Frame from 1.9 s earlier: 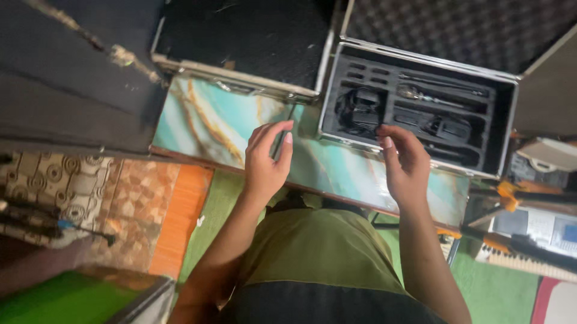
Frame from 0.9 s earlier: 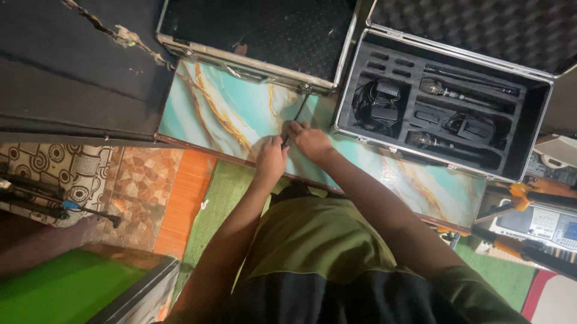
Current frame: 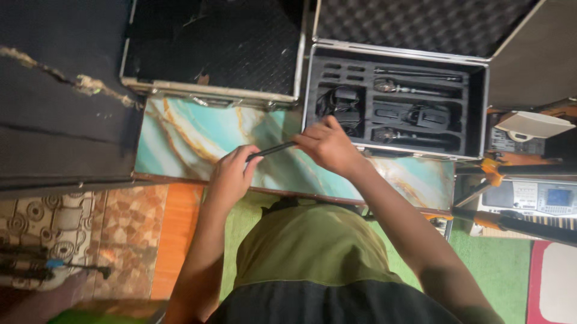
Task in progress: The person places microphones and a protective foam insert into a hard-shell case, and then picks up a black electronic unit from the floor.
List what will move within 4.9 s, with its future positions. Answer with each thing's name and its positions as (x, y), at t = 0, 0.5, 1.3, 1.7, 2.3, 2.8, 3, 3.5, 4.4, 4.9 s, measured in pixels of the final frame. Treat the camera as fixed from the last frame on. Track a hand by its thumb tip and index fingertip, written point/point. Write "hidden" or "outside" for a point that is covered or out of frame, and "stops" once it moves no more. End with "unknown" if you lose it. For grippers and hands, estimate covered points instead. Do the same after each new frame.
thin black antenna rod: (275, 148) (380, 125) (403, 78) (401, 80) (400, 73) (401, 68) (401, 69) (416, 74) stops
left hand: (259, 157)/(255, 150) (341, 124)/(342, 115) (369, 84)/(366, 77) (362, 79)/(362, 75) (360, 77)/(360, 73) (360, 85)/(364, 67) (358, 88)/(363, 67) (383, 82)/(383, 59) (319, 140)/(320, 106) (288, 142)/(283, 161)
right hand: (298, 150)/(296, 140) (426, 137)/(421, 125) (441, 88)/(437, 88) (443, 87)/(440, 79) (438, 86)/(436, 77) (436, 87)/(437, 71) (434, 89)/(433, 74) (453, 97)/(463, 79) (485, 165)/(493, 139) (452, 173)/(439, 193)

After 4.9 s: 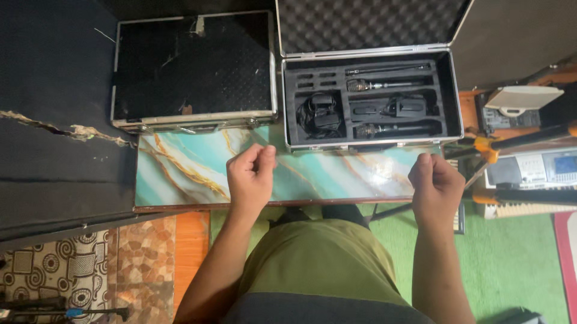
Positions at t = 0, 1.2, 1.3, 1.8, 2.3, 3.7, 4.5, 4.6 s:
left hand: (271, 147)/(270, 164) (402, 170)/(409, 154) (433, 182)/(441, 164) outside outside outside outside outside
right hand: (423, 155)/(416, 175) (509, 249)/(518, 234) (533, 274)/(546, 260) outside outside outside outside outside

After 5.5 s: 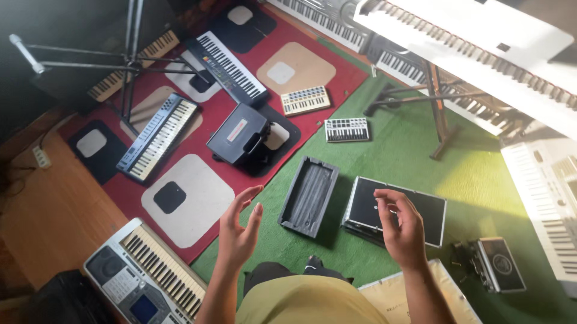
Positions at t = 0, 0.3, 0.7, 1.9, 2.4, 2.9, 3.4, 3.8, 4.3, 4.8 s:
dark grey foam tray insert: (308, 196) (308, 196) (308, 196) (308, 196) (308, 196) (311, 185) (312, 175) (306, 168) (304, 147) (310, 93)
left hand: (260, 207)/(258, 189) (261, 142)/(261, 128) (262, 98)/(264, 87) (279, 88)/(278, 85) (284, 127)/(282, 127) (296, 147)/(288, 143) (294, 131)/(290, 129) (280, 110)/(279, 106) (264, 103)/(260, 96) (254, 49)/(252, 38)
right hand: (381, 204)/(377, 195) (362, 156)/(362, 150) (346, 120)/(349, 114) (340, 103)/(344, 98) (323, 138)/(328, 138) (320, 154)/(329, 157) (320, 140)/(326, 140) (318, 126)/(325, 128) (319, 117)/(326, 110) (330, 71)/(337, 73)

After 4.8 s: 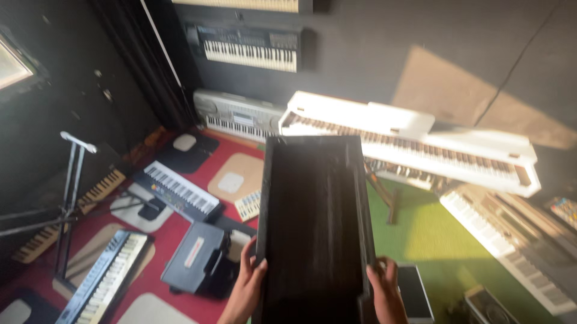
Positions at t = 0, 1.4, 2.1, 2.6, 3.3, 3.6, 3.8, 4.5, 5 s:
dark grey foam tray insert: (316, 234) (271, 272) outside outside outside outside outside outside outside
left hand: (263, 264)/(255, 241) outside/(103, 291) outside outside outside outside outside outside unknown
right hand: (370, 262)/(375, 254) outside outside outside outside outside outside unknown

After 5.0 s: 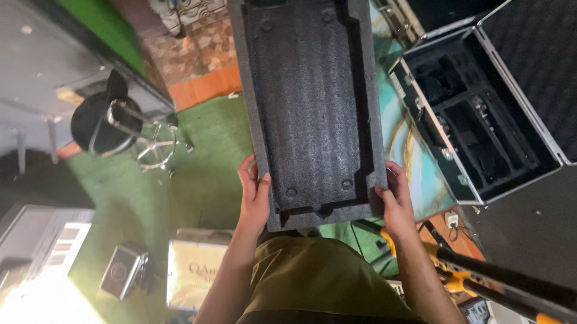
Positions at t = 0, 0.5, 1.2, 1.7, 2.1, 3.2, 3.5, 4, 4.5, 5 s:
dark grey foam tray insert: (308, 104) (316, 39) (355, 21) outside outside outside outside outside (474, 5) (465, 12)
left hand: (267, 175)/(255, 156) (253, 91)/(248, 71) (276, 39)/(282, 20) outside outside (446, 6)/outside (439, 1)/outside outside (405, 3)/(421, 1) (402, 10)/(412, 7)
right hand: (380, 190)/(385, 164) (360, 120)/(374, 100) (364, 90)/(385, 82) (439, 52)/(452, 51) (455, 40)/(494, 26) (465, 20)/(477, 23) (473, 21)/(484, 36) (486, 43)/(502, 32) (442, 58)/(452, 51) (438, 59)/(448, 56)

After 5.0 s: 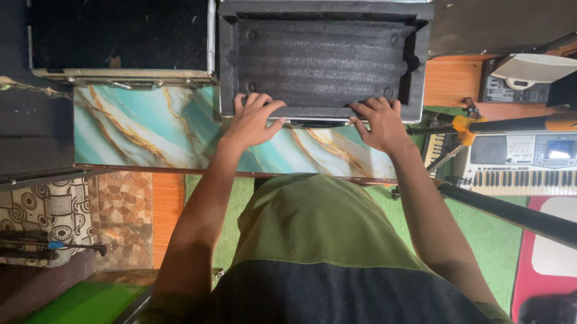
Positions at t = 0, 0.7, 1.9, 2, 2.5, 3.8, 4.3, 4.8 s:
left hand: (283, 120)/(282, 105) (300, 94)/(299, 66) (314, 59)/(312, 32) (313, 60)/(313, 33) (253, 46)/(240, 17) (259, 74)/(243, 45) (277, 72)/(253, 29) (301, 50)/outside
right hand: (353, 120)/(354, 105) (362, 77)/(375, 63) (347, 65)/(370, 35) (348, 64)/(370, 35) (382, 66)/(406, 37) (382, 76)/(408, 51) (391, 82)/(423, 45) (468, 86)/(500, 31)

